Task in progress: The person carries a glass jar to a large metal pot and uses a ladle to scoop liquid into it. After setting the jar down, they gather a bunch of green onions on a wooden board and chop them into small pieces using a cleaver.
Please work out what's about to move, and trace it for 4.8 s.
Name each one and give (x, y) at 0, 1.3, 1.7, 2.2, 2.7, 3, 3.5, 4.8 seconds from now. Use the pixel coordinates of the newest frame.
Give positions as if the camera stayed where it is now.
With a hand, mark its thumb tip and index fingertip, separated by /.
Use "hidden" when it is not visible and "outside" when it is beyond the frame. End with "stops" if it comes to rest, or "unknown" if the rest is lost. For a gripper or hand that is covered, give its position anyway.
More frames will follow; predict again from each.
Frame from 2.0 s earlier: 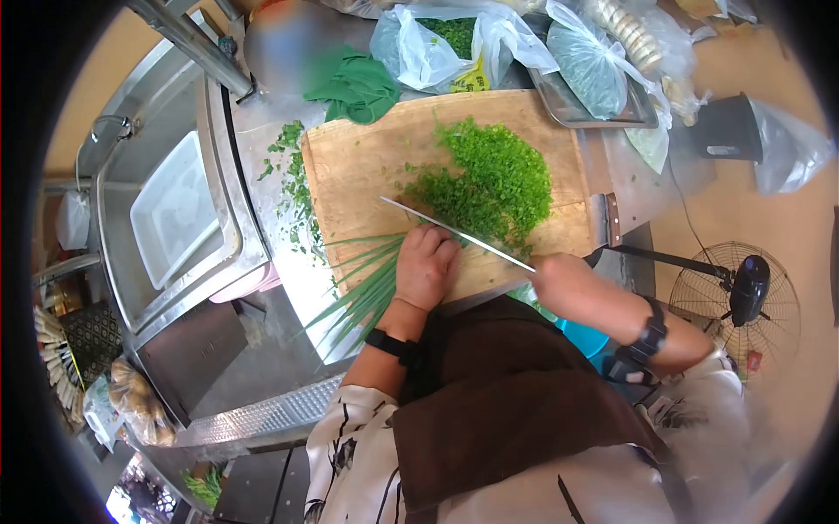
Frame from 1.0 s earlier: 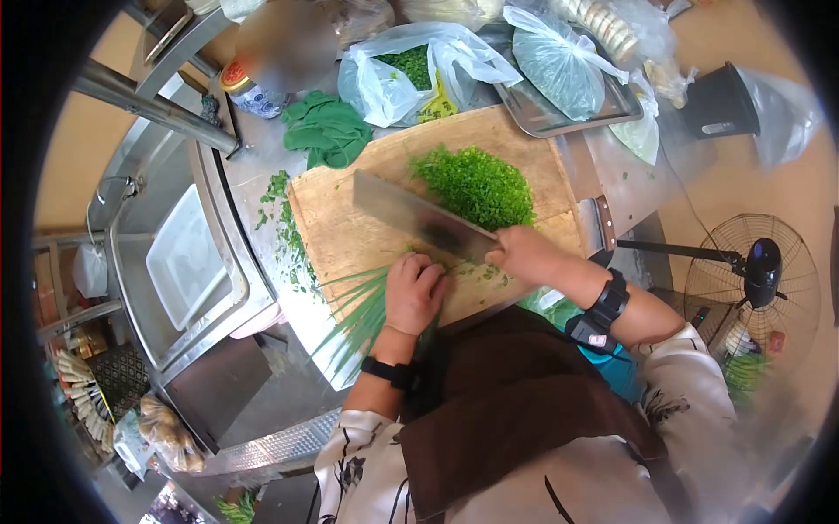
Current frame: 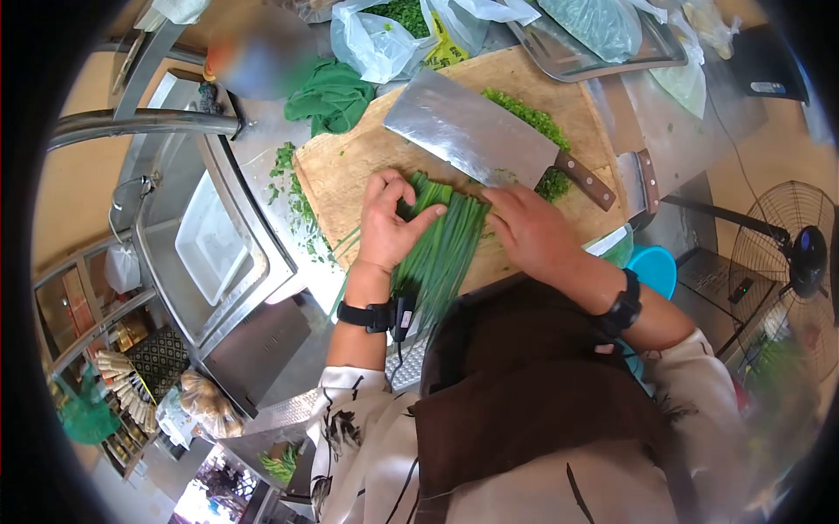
steel cleaver with wooden handle: (475, 132) (475, 132) (475, 132) (475, 132) (475, 141) (480, 144) (445, 191) (460, 220)
bunch of green onions: (431, 245) (427, 241) (425, 244) (419, 245) (401, 253) (398, 255) stops
left hand: (435, 211)/(409, 204) (450, 228)/(436, 230) (456, 232)/(448, 232) (458, 227)/(453, 226) (462, 226)/(452, 230) (460, 224)/(450, 229) (458, 230)/(448, 232) (459, 222)/(452, 217)
right hand: (496, 220)/(492, 193) (457, 225)/(452, 226) (462, 222)/(461, 219) (510, 234)/(505, 215) (563, 165)/(563, 146) (565, 185)/(568, 169) (518, 242)/(517, 224) (546, 262)/(554, 256)

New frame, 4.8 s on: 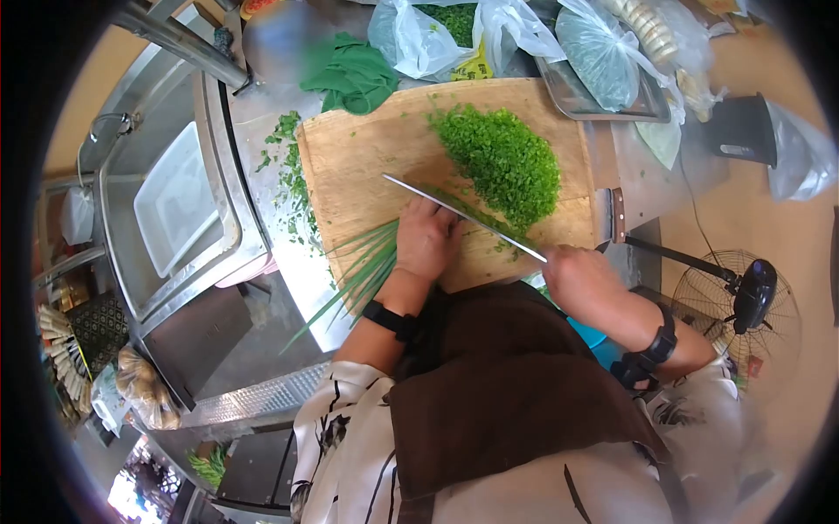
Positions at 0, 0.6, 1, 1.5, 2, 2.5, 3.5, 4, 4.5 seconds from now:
steel cleaver with wooden handle: (469, 219) (467, 224) (439, 195) (426, 194) (428, 199) (456, 217) (445, 201) (418, 193) (410, 200)
left hand: (459, 223)/(455, 217) (455, 225)/(453, 220) (453, 227)/(449, 225) stops
right hand: (542, 267)/(547, 263) (546, 269)/(548, 264) (521, 241)/(525, 241) (499, 236)/(505, 234) (507, 246)/(514, 245) (532, 262)/(537, 261) (520, 251)/(526, 251) (491, 238)/(497, 236) (491, 248)/(499, 245)

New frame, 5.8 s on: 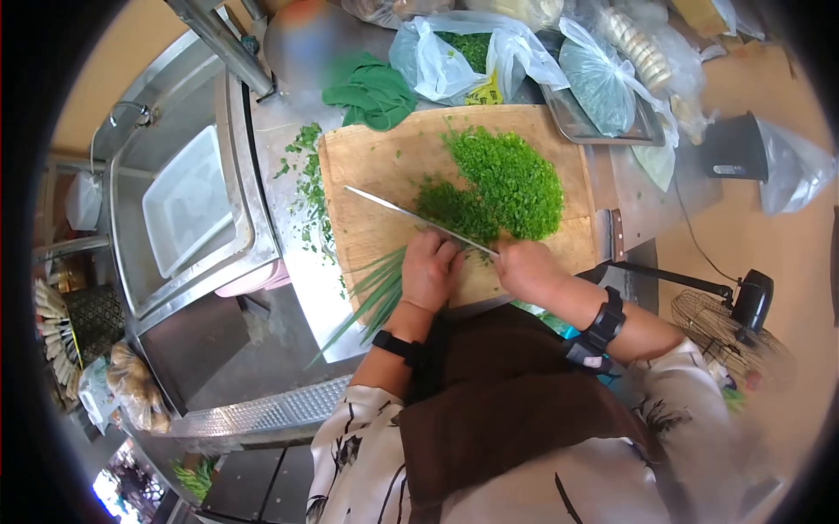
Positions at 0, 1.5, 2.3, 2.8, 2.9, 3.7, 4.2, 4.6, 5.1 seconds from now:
steel cleaver with wooden handle: (426, 221) (467, 236) (494, 174) (493, 182) (483, 191) (469, 206) (463, 208) (471, 209) (439, 208)
bunch of green onions: (395, 275) (395, 276) (408, 256) (431, 248) (430, 249) (424, 247) (420, 258) (412, 255) (407, 256)
left hand: (459, 253)/(456, 249) (459, 257)/(454, 254) (470, 246)/(469, 224) (479, 247)/(465, 228) (476, 249)/(461, 235) (472, 245)/(458, 240) (472, 246)/(464, 241) (469, 245)/(462, 241) (470, 241)/(465, 231)
right hand: (498, 261)/(508, 261) (530, 280)/(541, 283) (539, 229)/(541, 222) (541, 234)/(545, 233) (537, 241)/(542, 240) (525, 252)/(530, 248) (525, 257)/(529, 251) (538, 256)/(545, 256) (513, 249)/(522, 249)

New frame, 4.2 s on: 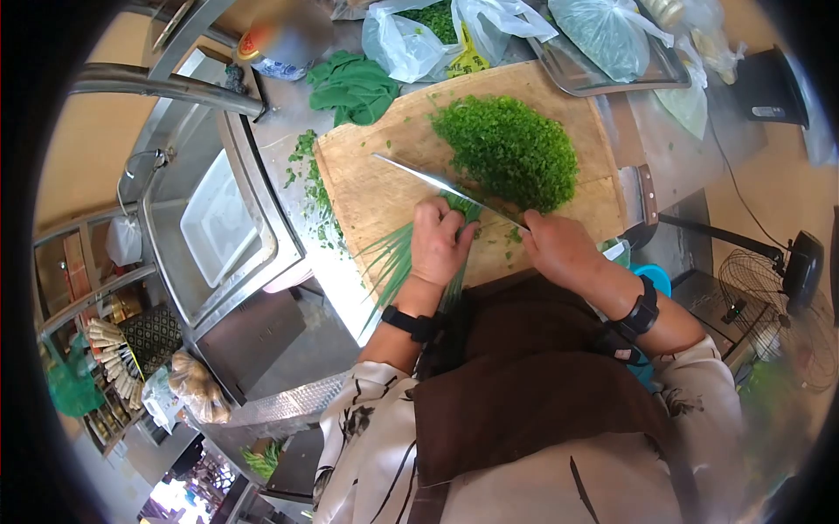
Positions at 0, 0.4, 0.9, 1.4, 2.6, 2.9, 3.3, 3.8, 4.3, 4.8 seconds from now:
steel cleaver with wooden handle: (454, 190) (459, 191) (432, 193) (467, 211) (461, 212) (431, 194) (452, 214) (468, 222) (459, 221) (433, 205)
bunch of green onions: (418, 246) (411, 244) (408, 245) (408, 248) (406, 252) (406, 255) stops
right hand: (526, 235)/(532, 226) (537, 234)/(547, 232) (514, 226)/(525, 224) (553, 252)/(552, 243) (532, 243)/(543, 240) (505, 226)/(517, 224) (529, 245)/(538, 241) (551, 259)/(552, 252) (538, 252)/(547, 246) (503, 237)/(517, 234)

